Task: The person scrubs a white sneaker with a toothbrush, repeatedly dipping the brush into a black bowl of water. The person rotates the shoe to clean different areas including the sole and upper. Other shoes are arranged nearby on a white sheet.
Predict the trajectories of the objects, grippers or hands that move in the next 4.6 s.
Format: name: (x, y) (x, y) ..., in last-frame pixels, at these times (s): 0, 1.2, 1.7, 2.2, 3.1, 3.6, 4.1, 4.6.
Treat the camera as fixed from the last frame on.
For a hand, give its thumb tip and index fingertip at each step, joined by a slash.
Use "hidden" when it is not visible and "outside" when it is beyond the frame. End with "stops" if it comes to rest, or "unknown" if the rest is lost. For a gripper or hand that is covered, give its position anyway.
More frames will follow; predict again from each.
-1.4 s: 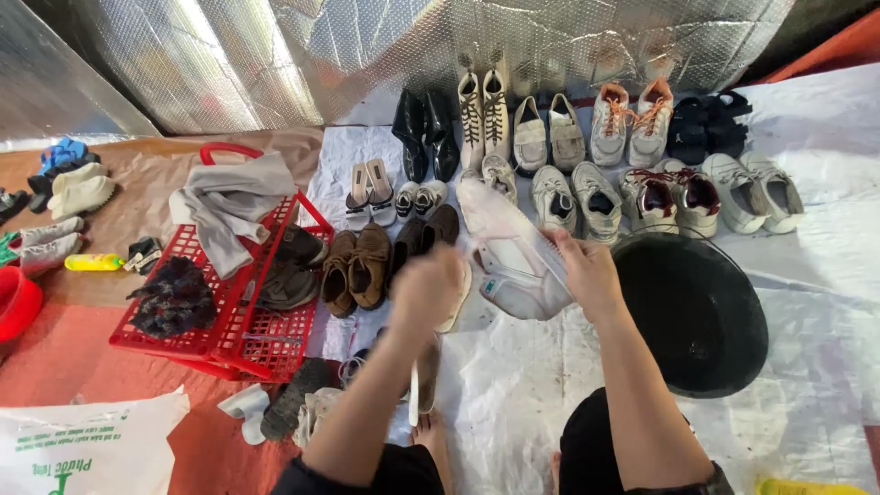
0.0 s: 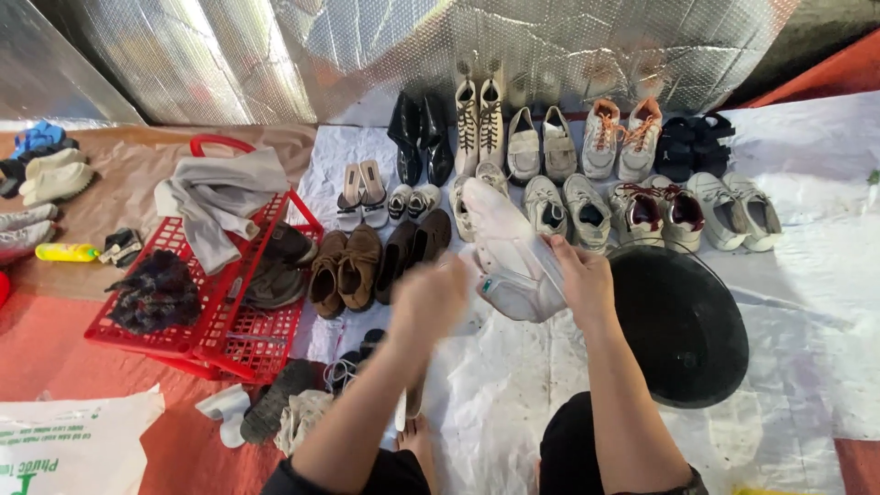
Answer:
white sneaker with pink trim and green tag: (512, 256) (524, 252) (534, 210) (552, 248) (535, 266) (540, 264) (532, 270) (532, 261)
white and purple toothbrush: (467, 258) (484, 269) (465, 246) (470, 240) (485, 264) (471, 238) (458, 212) (487, 265)
left hand: (461, 283)/(449, 291) (484, 286)/(473, 290) (487, 263)/(478, 244) (503, 293)/(485, 271) (483, 265)/(468, 281) (459, 265)/(454, 265) (453, 237)/(439, 256) (469, 273)/(456, 277)
right hand: (545, 230)/(538, 250) (561, 233)/(555, 248) (576, 229)/(564, 221) (574, 237)/(567, 205) (520, 279)/(533, 235) (559, 254)/(553, 229) (576, 245)/(536, 250) (566, 222)/(533, 218)

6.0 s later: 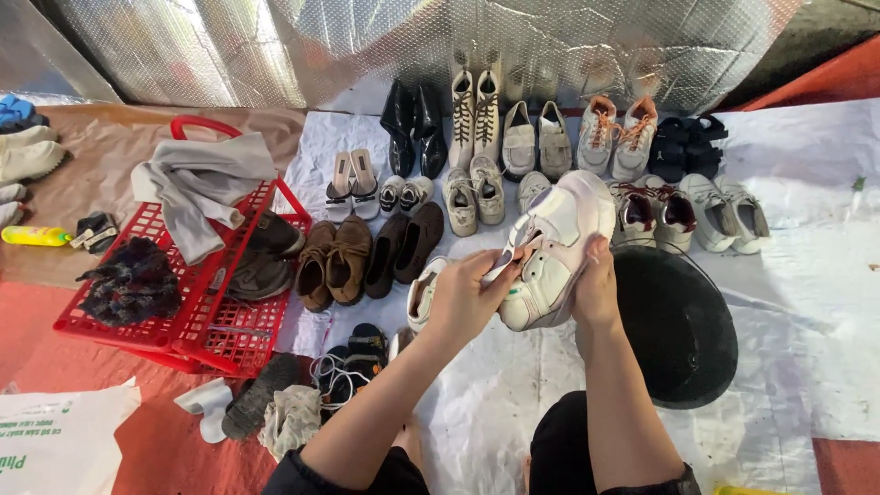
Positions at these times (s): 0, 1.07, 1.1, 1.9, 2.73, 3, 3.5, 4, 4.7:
white sneaker with pink trim and green tag: (557, 252) (545, 264) (545, 264) (544, 260) (570, 244) (658, 242) (734, 259) (768, 263) (514, 273)
white and purple toothbrush: (503, 258) (423, 195) (432, 198) (526, 273) (485, 216) (511, 268) (551, 279) (592, 289) (453, 226)
left hand: (514, 271)/(513, 263) (444, 234)/(456, 219) (454, 243)/(463, 223) (493, 302)/(493, 292) (496, 267)/(510, 232) (498, 281)/(498, 277) (618, 318)/(613, 318) (586, 300)/(578, 308) (458, 255)/(458, 257)
right hand: (608, 235)/(559, 222) (579, 201)/(534, 210) (576, 199)/(533, 209) (579, 227)/(543, 214) (615, 228)/(586, 200) (709, 232)/(667, 194) (807, 271)/(768, 223) (854, 295)/(816, 243) (608, 272)/(627, 205)

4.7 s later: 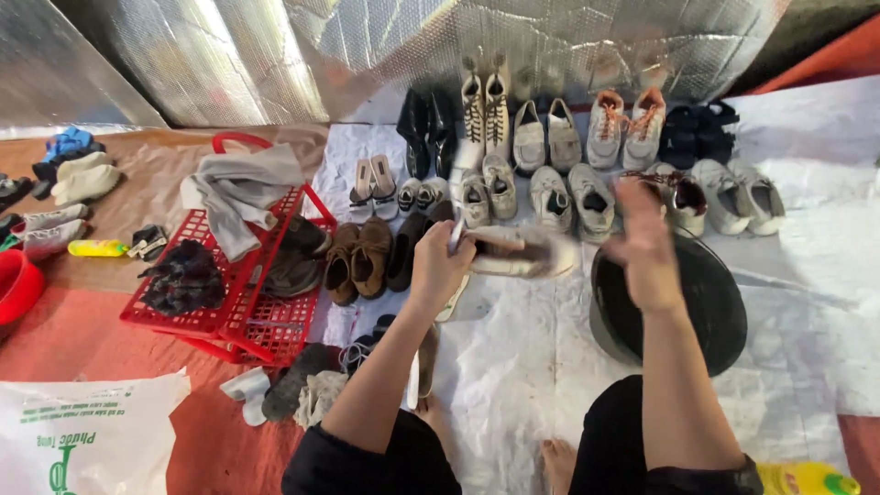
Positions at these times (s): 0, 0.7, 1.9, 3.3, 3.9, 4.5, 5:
white sneaker with pink trim and green tag: (516, 253) (523, 283) (526, 286) (488, 227) (495, 204) (550, 183) (549, 182)
white and purple toothbrush: (458, 213) (480, 226) (456, 245) (463, 170) (517, 241) (533, 249) (532, 249)
left hand: (463, 239)/(464, 242) (476, 254)/(467, 262) (440, 244)/(431, 247) (475, 223)/(450, 182) (509, 264)/(501, 276) (508, 280)/(504, 285) (506, 279)/(500, 286)
right hand: (601, 246)/(615, 183) (492, 250)/(482, 247) (522, 251)/(503, 238) (515, 245)/(516, 242) (525, 244)/(535, 231) (551, 231)/(567, 210) (558, 230)/(575, 215)

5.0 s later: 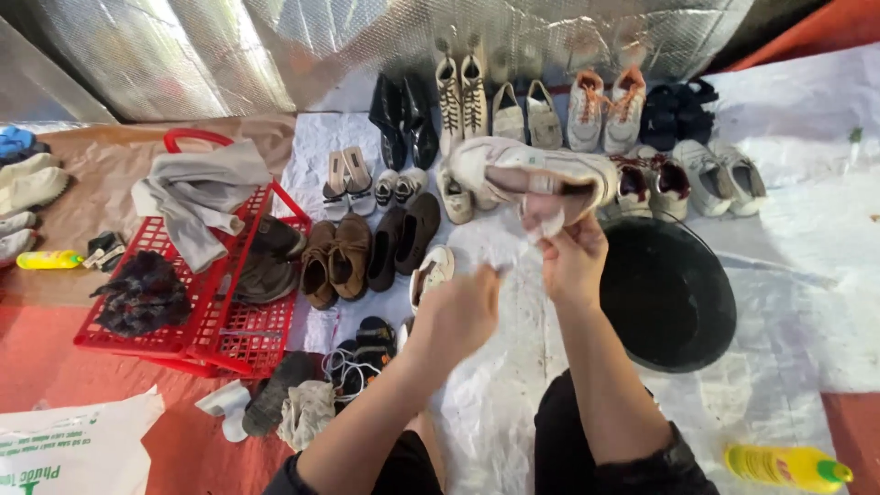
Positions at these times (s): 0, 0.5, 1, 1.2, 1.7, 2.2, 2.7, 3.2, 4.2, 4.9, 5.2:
white sneaker with pink trim and green tag: (533, 176) (484, 180) (521, 164) (574, 159) (563, 173) (582, 167) (574, 169) (569, 170) (564, 171) (582, 148) (573, 158)
white and purple toothbrush: (520, 252) (475, 211) (477, 207) (509, 246) (512, 251) (536, 260) (526, 262) (534, 259) (533, 253) (461, 234) (504, 223)
left hand: (494, 285)/(487, 292) (505, 234)/(484, 240) (474, 219)/(470, 229) (493, 267)/(486, 274) (495, 267)/(489, 267) (517, 287)/(508, 290) (510, 287)/(505, 289) (516, 292)/(511, 292) (515, 283)/(510, 284) (460, 252)/(449, 262) (496, 246)/(483, 261)
right hand: (544, 226)/(563, 211) (540, 221)/(520, 228) (558, 214)/(532, 205) (580, 214)/(555, 202) (562, 220)/(543, 215) (573, 212)/(559, 207) (558, 214)/(552, 209) (568, 215)/(558, 205) (571, 210)/(541, 199) (575, 197)/(551, 183) (578, 205)/(559, 194)

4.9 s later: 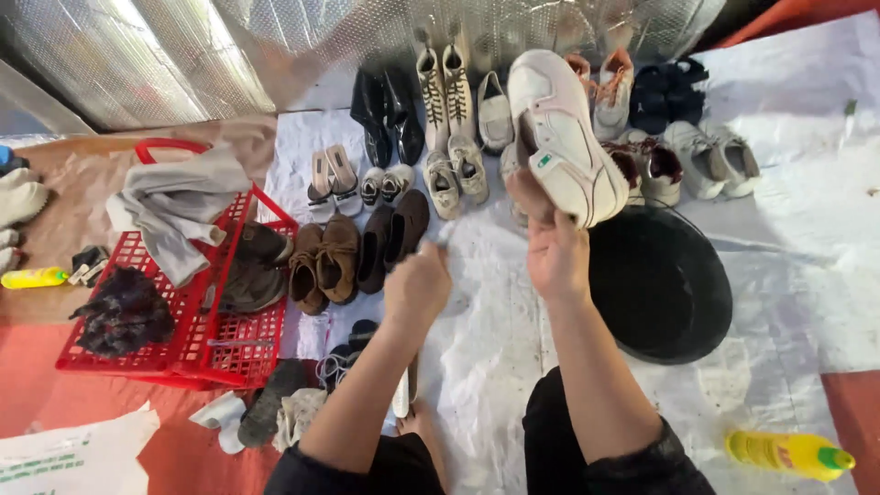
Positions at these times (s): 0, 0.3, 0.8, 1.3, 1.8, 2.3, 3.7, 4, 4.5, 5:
white sneaker with pink trim and green tag: (564, 140) (556, 149) (553, 154) (541, 156) (550, 156) (539, 176) (535, 161) (539, 155) (505, 148) (470, 153)
white and purple toothbrush: (445, 234) (488, 221) (498, 238) (513, 244) (521, 256) (520, 257) (503, 243) (453, 211) (443, 182) (424, 186)
left hand: (446, 253)/(435, 263) (480, 245)/(469, 262) (485, 262)/(477, 265) (503, 277)/(494, 282) (505, 285)/(495, 291) (500, 293)/(494, 300) (495, 266)/(487, 274) (454, 238)/(451, 249) (477, 210)/(470, 197) (460, 221)/(462, 208)
right hand: (559, 192)/(534, 178) (564, 198)/(545, 188) (555, 195)/(540, 205) (548, 205)/(541, 212) (557, 195)/(536, 193) (557, 198)/(530, 201) (543, 200)/(531, 208) (552, 182)/(529, 187) (533, 205)/(519, 182) (512, 209)/(538, 176)

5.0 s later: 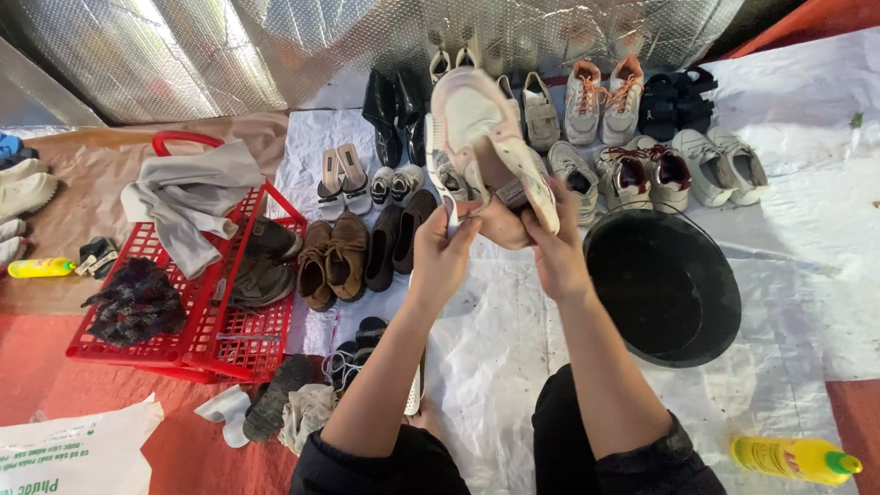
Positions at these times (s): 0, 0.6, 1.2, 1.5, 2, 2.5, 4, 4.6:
white sneaker with pink trim and green tag: (488, 154) (528, 181) (602, 145) (610, 146) (611, 144) (596, 143) (553, 162) (523, 183)
white and purple toothbrush: (443, 186) (459, 181) (533, 263) (554, 282) (459, 228) (500, 230) (426, 226) (464, 198)
left hand: (478, 220)/(479, 208) (489, 231)/(492, 220) (523, 291)/(507, 305) (546, 306)/(538, 343) (460, 247)/(449, 264) (492, 255)/(477, 282) (426, 248)/(419, 250) (496, 244)/(490, 247)
right hand: (527, 210)/(552, 179) (602, 196)/(521, 207) (630, 176)/(603, 169) (634, 185)/(611, 176) (642, 169)/(613, 163) (624, 174)/(600, 172) (586, 155)/(564, 168) (564, 191)/(546, 211)

